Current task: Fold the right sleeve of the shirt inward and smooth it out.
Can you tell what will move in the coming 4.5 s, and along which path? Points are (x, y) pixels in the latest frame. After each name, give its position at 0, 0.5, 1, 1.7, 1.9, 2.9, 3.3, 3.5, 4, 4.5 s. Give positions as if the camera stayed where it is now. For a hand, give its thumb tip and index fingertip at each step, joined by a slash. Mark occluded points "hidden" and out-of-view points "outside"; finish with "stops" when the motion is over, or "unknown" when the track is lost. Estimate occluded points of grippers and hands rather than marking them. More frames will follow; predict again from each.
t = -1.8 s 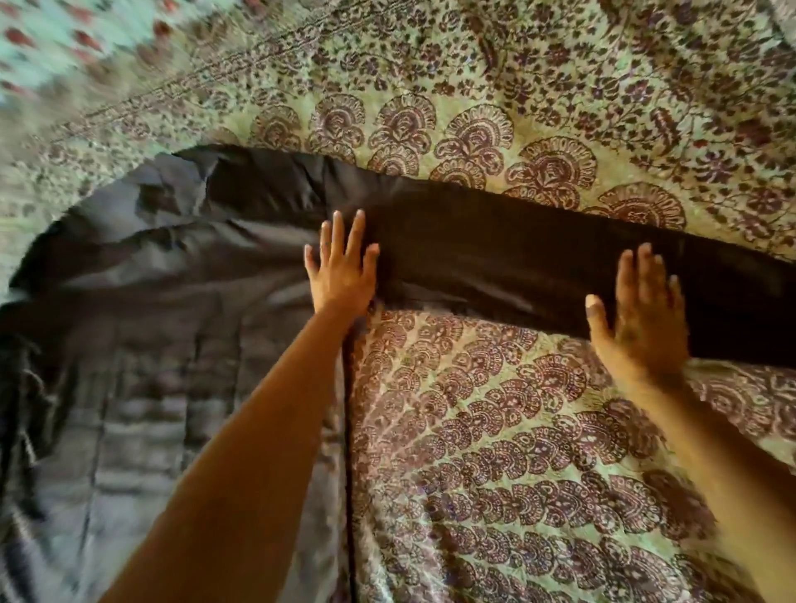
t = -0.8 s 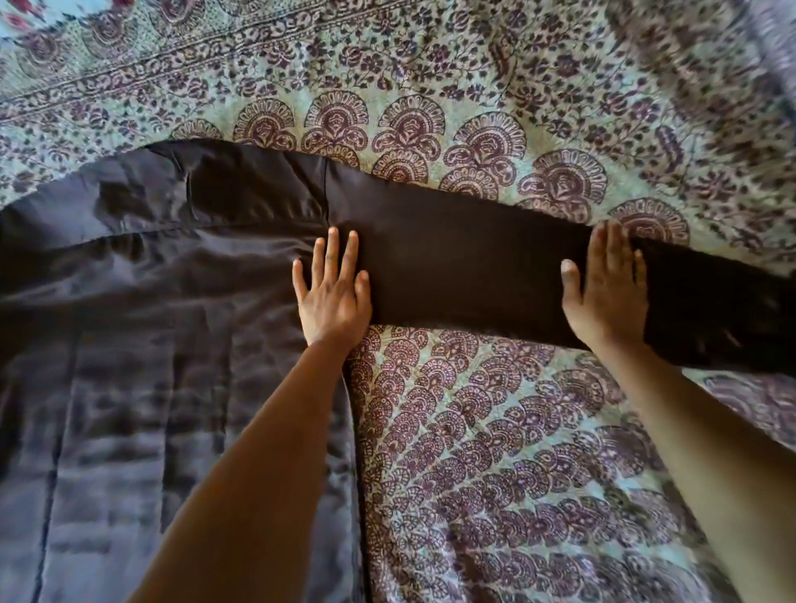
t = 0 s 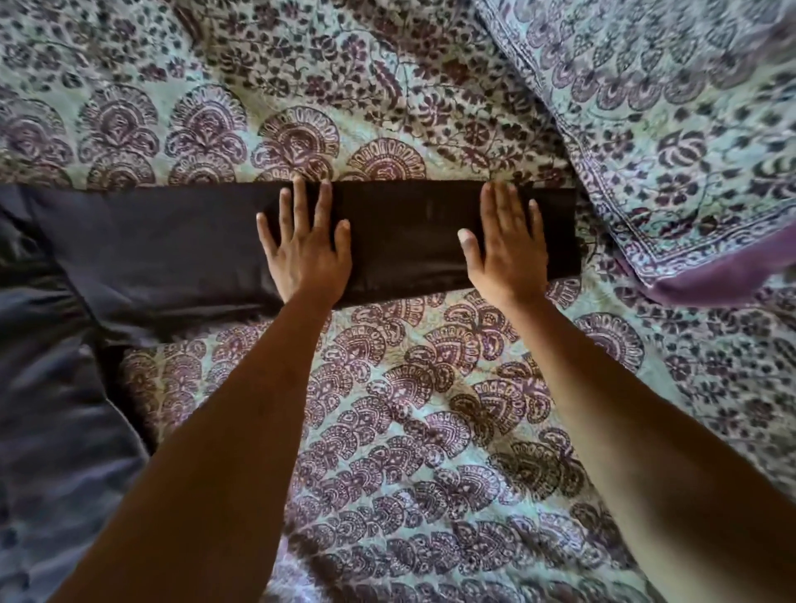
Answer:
dark brown satin long-sleeved shirt: (37, 429) (37, 429) (37, 429) (37, 429) (37, 429) (37, 429) (37, 429) (37, 429) outside outside
left hand: (341, 221)/(320, 183) (342, 220)/(322, 181) (275, 287)/(235, 236) unknown
right hand: (468, 228)/(493, 187) (480, 238)/(511, 197) (428, 270)/(459, 222) unknown

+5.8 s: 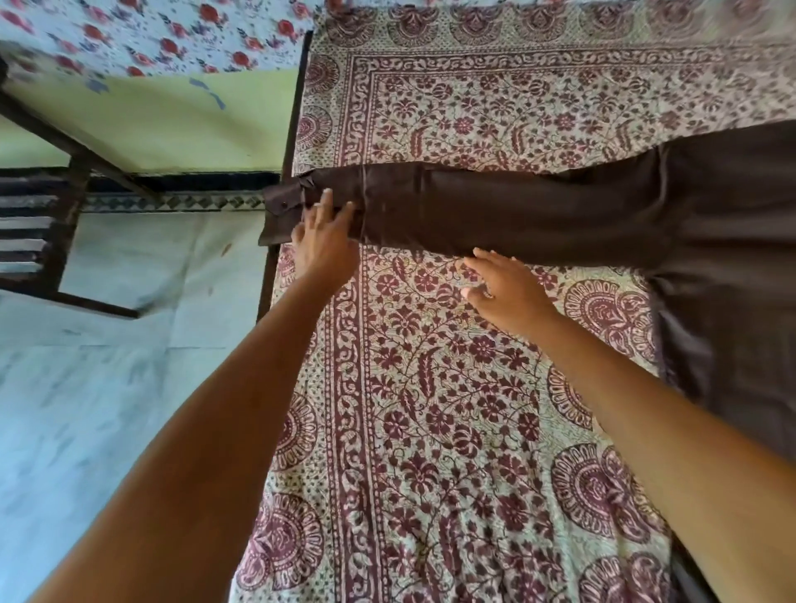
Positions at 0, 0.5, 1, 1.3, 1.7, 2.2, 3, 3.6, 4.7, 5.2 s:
dark brown satin long-sleeved shirt: (752, 317) outside outside outside outside stops
left hand: (346, 243)/(352, 199) (486, 190)/(486, 190) (550, 182)/(545, 167) (529, 158)/(530, 137) (538, 204)/(524, 168) (588, 181)/(578, 152) (429, 206)/(419, 173) (397, 169)/(380, 143) (395, 204)/(379, 174) (504, 268)/(481, 209)
right hand: (466, 284)/(466, 250) (630, 205)/(623, 178) (592, 169)/(591, 164) (576, 175)/(584, 133) (617, 210)/(649, 184) (619, 206)/(635, 180) (480, 219)/(493, 188) (479, 220)/(493, 189) (479, 221)/(491, 188) (607, 268)/(621, 219)

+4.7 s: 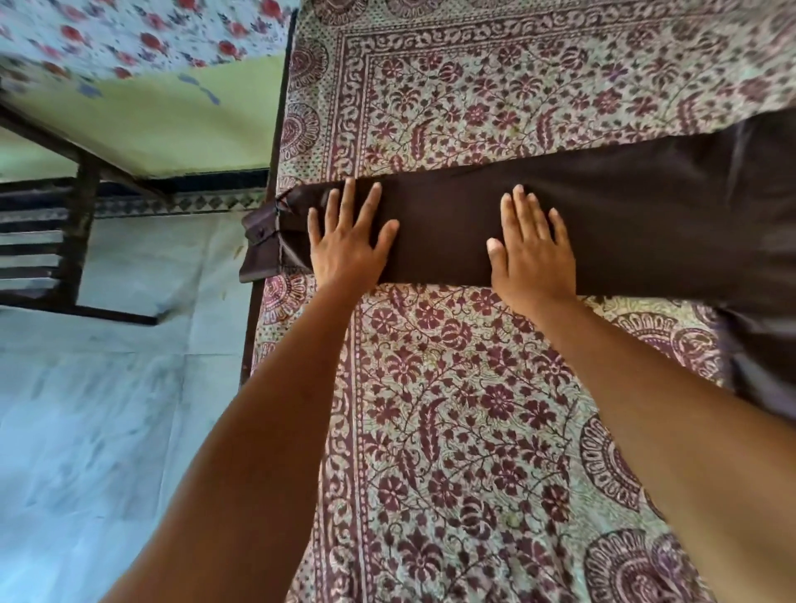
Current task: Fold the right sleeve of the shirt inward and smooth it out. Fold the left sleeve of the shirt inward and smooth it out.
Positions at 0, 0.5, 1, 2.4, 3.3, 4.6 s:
left hand: (393, 221)/(374, 184) (518, 330)/(488, 251) unknown
right hand: (494, 238)/(511, 195) (667, 340)/(688, 262) unknown

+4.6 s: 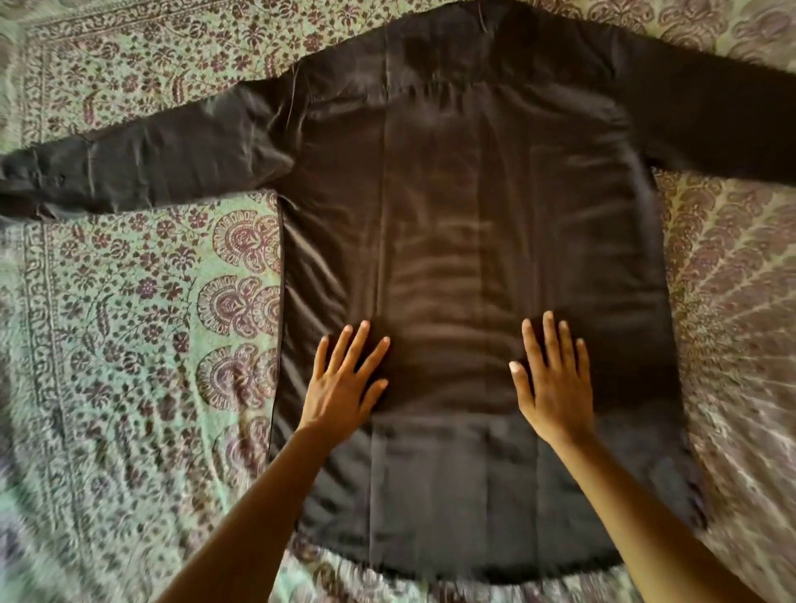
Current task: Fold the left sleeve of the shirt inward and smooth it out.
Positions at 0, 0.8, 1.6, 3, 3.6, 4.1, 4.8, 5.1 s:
dark brown satin long-sleeved shirt: (466, 274) (469, 288) (465, 285) (483, 265) (483, 265) (479, 244) (511, 260) (515, 258)
left hand: (381, 377)/(380, 340) (272, 491)/(263, 475) (279, 511)/(260, 492) (253, 428)/(223, 392) (287, 351)/(273, 349) (297, 437)/(300, 402) (365, 504)/(379, 447) (371, 515)/(388, 462)
right hand: (517, 356)/(530, 325) (682, 510)/(709, 504) (663, 532)/(715, 533) (411, 350)/(436, 311) (264, 233)/(266, 204) (299, 189)/(287, 128) (379, 230)/(366, 179) (383, 254)/(394, 214)

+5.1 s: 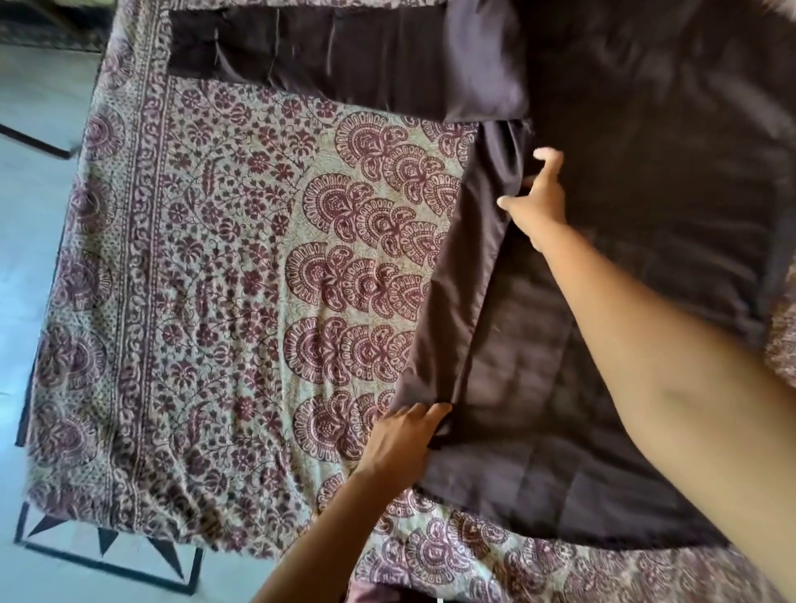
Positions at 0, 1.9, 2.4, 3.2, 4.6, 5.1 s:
dark brown satin long-sleeved shirt: (616, 249) (555, 162) (619, 181) (626, 282) (609, 177) (618, 205)
left hand: (425, 435)/(451, 395) (245, 28)/(246, 35) outside (526, 180)/(520, 156) outside (552, 61)/(552, 30)
right hand: (505, 201)/(529, 164) (390, 113)/(398, 89) outside outside outside (609, 94)/(632, 59)

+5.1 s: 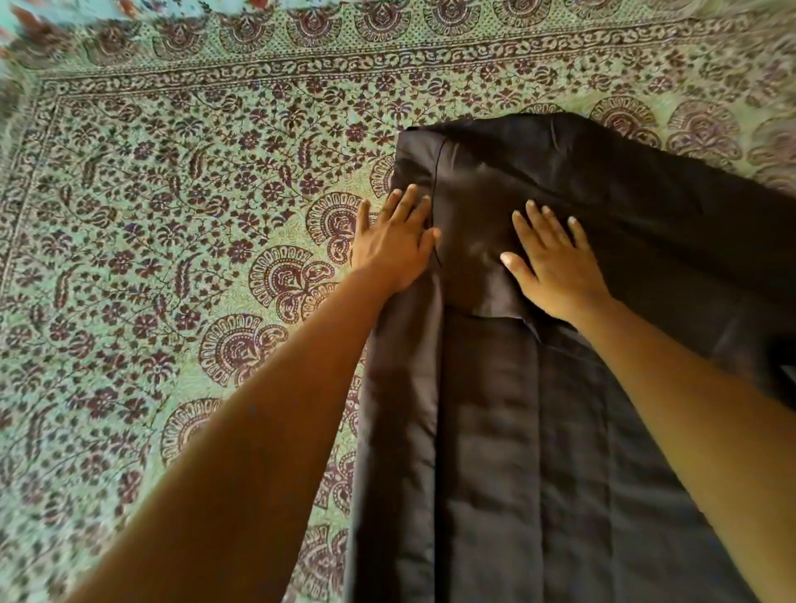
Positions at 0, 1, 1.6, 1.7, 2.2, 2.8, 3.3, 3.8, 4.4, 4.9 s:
left hand: (433, 228)/(426, 195) (410, 182)/(434, 143) (398, 147)/(406, 137) (386, 143)/(390, 130) (417, 171)/(410, 143) (426, 294)/(415, 256) (406, 421)/(408, 368) outside outside outside
right hand: (503, 251)/(517, 211) (479, 227)/(492, 184) (454, 214)/(460, 172) (450, 213)/(455, 169) (453, 226)/(463, 182) (487, 301)/(496, 254) (438, 395)/(426, 347) (399, 487)/(384, 432) outside/(393, 568) outside/(470, 577)

